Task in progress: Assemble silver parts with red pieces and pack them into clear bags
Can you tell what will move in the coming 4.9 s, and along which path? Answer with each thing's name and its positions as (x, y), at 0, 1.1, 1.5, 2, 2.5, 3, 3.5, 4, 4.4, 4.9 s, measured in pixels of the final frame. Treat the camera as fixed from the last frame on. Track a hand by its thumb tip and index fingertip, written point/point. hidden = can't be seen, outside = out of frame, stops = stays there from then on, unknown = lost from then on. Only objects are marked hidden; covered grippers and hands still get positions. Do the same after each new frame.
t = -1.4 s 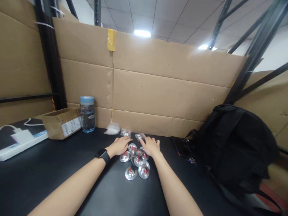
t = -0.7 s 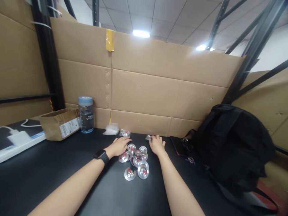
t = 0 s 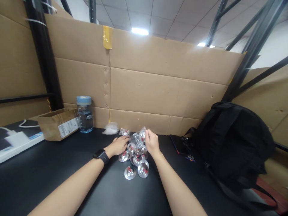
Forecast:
clear plastic bag: (139, 138) (137, 138) (137, 136) (136, 134) (139, 132) (115, 125) (112, 127) stops
left hand: (127, 144)/(132, 140) (137, 140)/(137, 132) (134, 138)/(132, 128) (132, 135)/(130, 128) (136, 148)/(141, 140) (114, 128)/(114, 129) (114, 135)/(116, 130) (116, 136)/(116, 131) (116, 136)/(116, 128) (125, 139)/(129, 131)
right hand: (146, 131)/(145, 138) (141, 134)/(142, 135) (138, 141)/(141, 130) (138, 139)/(142, 129) (142, 137)/(145, 128) (141, 137)/(143, 129) (140, 139)/(142, 131) (141, 140)/(141, 132) (140, 141)/(140, 133) (142, 139)/(142, 132)

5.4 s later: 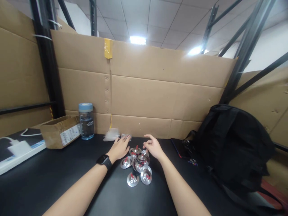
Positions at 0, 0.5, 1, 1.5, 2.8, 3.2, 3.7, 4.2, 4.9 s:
clear plastic bag: (126, 137) (126, 138) (127, 140) (129, 141) (140, 143) (139, 144) (142, 145) (142, 142) (140, 140)
left hand: (129, 146)/(132, 137) (128, 145)/(130, 139) (128, 146)/(130, 144) (127, 139)/(127, 141) (138, 138)/(140, 137) (137, 137)/(139, 136) (140, 149)/(139, 136) (140, 149)/(138, 139) (137, 141)/(137, 140)
right hand: (144, 143)/(144, 137) (144, 144)/(144, 138) (144, 145)/(143, 139) (144, 145)/(143, 141) (144, 139)/(144, 142) (143, 139)/(142, 140) (145, 137)/(143, 139) (146, 136)/(145, 137) (143, 142)/(145, 136)

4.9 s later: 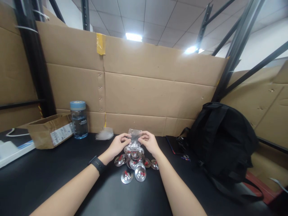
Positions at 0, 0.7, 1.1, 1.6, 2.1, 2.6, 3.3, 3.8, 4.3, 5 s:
clear plastic bag: (135, 138) (134, 139) (135, 138) (134, 138) (105, 135) (102, 134) (100, 141) (103, 134) (102, 135) (107, 133)
left hand: (132, 140)/(132, 138) (131, 144)/(133, 134) (134, 149)/(137, 140) (131, 144)/(133, 145) (100, 142)/(102, 142) (97, 141)/(102, 141) (94, 149)/(96, 146) (97, 139)/(97, 138) (96, 140)/(96, 139) (101, 137)/(104, 135)
right hand: (138, 140)/(140, 135) (138, 141)/(137, 136) (137, 141)/(138, 132) (139, 138)/(138, 132) (140, 139)/(140, 132) (139, 140)/(138, 134) (137, 142)/(136, 137) (138, 141)/(137, 138) (137, 143)/(135, 142) (137, 143)/(135, 143)

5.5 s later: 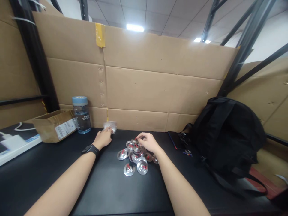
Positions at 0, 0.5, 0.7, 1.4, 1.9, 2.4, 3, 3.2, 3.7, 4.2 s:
silver metal disc: (155, 158) (155, 158) (155, 158) (155, 158) (155, 158) (155, 158) (157, 159) (157, 159) (159, 151) (142, 137)
left hand: (108, 137)/(113, 133) (109, 136)/(114, 127) (110, 136)/(114, 129) (110, 136)/(114, 131) (110, 135)/(113, 128) (110, 135)/(113, 123) (112, 132)/(112, 127) (113, 130)/(114, 130) (116, 133)/(118, 133) (130, 136)/(131, 138)
right hand: (138, 140)/(137, 139) (139, 140)/(136, 138) (139, 140)/(136, 139) (140, 142)/(136, 141) (140, 141)/(137, 140) (141, 141)/(137, 140) (157, 159)/(157, 152) (156, 161)/(156, 153) (159, 151)/(156, 146) (146, 137)/(145, 137)

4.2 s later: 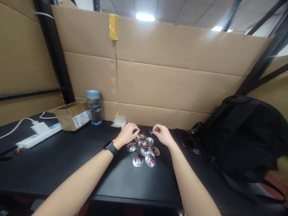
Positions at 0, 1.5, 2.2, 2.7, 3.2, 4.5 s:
silver metal disc: (151, 133) (152, 132) (163, 136) (163, 136) (163, 136) hidden
silver metal disc: hidden hidden hidden (143, 132) (145, 130) (163, 133)
small red piece: hidden hidden hidden hidden (141, 132) (131, 134)
left hand: (139, 130)/(140, 132) (130, 131)/(131, 133) (128, 130)/(128, 132) (139, 133)/(141, 132) (142, 131)/(142, 132) (130, 134)/(131, 132)
right hand: (154, 132)/(153, 132) (149, 135)/(150, 128) (132, 146)/(128, 145) (145, 130)/(142, 130) (142, 134)/(143, 125) (160, 136)/(163, 132)

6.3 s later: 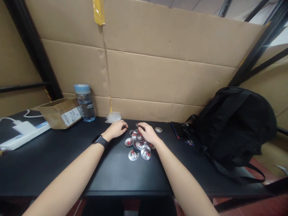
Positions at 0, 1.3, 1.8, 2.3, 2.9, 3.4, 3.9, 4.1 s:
silver metal disc: (139, 126) (157, 122) (158, 129) (157, 129) (157, 129) (158, 130) (158, 130) hidden
silver metal disc: hidden hidden hidden hidden (142, 128) (138, 127) (142, 125) (152, 125)
small red piece: hidden hidden hidden hidden (145, 125) (139, 126) (136, 126) (128, 125)
left hand: (127, 129)/(128, 129) (126, 126)/(126, 127) (124, 128)/(125, 128) (126, 131)/(126, 130) (131, 128)/(132, 129) (137, 127)/(138, 127) (134, 127)/(135, 127) (127, 126)/(126, 127)
right hand: (139, 128)/(136, 125) (156, 126)/(156, 120) (158, 132)/(159, 129) (156, 131)/(155, 129) (142, 126)/(142, 127) (138, 126)/(139, 126) (138, 130)/(141, 120) (150, 129)/(150, 122)

